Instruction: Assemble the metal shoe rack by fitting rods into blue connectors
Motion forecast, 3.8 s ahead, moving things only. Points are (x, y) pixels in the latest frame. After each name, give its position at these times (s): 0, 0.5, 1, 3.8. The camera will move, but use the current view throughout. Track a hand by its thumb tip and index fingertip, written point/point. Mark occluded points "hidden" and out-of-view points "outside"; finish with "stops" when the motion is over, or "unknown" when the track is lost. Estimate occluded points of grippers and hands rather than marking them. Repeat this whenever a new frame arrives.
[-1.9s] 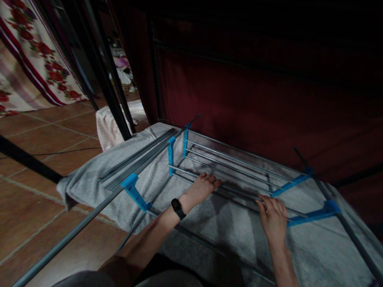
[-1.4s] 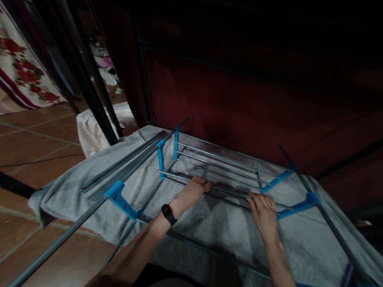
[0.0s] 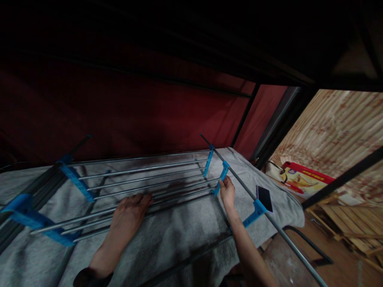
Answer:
left hand: (148, 203)/(151, 199) (146, 206)/(152, 201) (123, 214)/(127, 206) outside/(47, 220)
right hand: (220, 181)/(220, 178) (194, 197)/(191, 184) (177, 198)/(168, 194) (49, 232)/(49, 229)

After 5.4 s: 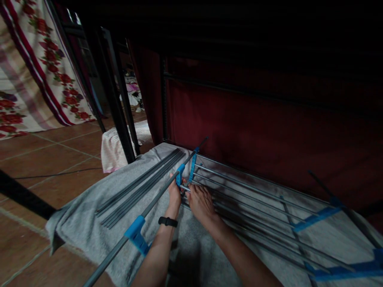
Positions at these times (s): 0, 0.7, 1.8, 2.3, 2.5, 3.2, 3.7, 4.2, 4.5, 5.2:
grey metal rod: (239, 215) (237, 216) (244, 213) (245, 214) (245, 214) (245, 216) (248, 215) (248, 217) (247, 217) (241, 210)
right hand: (188, 192)/(188, 189) (192, 193)/(194, 196) (249, 219)/(253, 218) (248, 218)/(253, 217) (248, 218)/(253, 218) (262, 228)/(264, 227) (260, 225)/(265, 229) (260, 225)/(264, 227) (261, 228)/(263, 223) (288, 231)/(285, 232)

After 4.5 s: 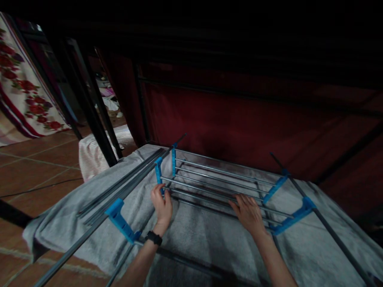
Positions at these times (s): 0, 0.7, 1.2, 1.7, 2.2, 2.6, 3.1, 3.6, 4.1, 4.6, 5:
grey metal rod: (220, 197) (215, 192) (215, 192) (213, 192) (219, 194) (219, 193) (219, 195) stops
left hand: (165, 189)/(165, 185) (198, 189)/(193, 189) (199, 188)/(192, 190) (197, 188)/(194, 189) (195, 189)/(196, 190) (194, 189)/(196, 190) (196, 190)/(196, 190) (203, 194)/(200, 192) (196, 192)/(200, 191) (212, 198)/(205, 194) (211, 196)/(205, 194)
right hand: (231, 202)/(233, 199) (253, 202)/(251, 203) (252, 204)/(248, 201) (254, 205)/(249, 202) (255, 204)/(254, 206) (254, 205)/(254, 204) (233, 233)/(226, 227) (230, 234)/(226, 233) stops

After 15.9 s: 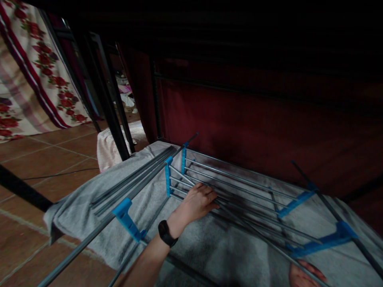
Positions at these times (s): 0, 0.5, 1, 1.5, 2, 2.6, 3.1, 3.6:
grey metal rod: (224, 209) (229, 208) (238, 208) (235, 205) (227, 193) stops
left hand: (219, 209)/(213, 203) (220, 205)/(215, 198) (222, 201)/(216, 195) (220, 197)/(219, 192) (220, 192)/(219, 187) stops

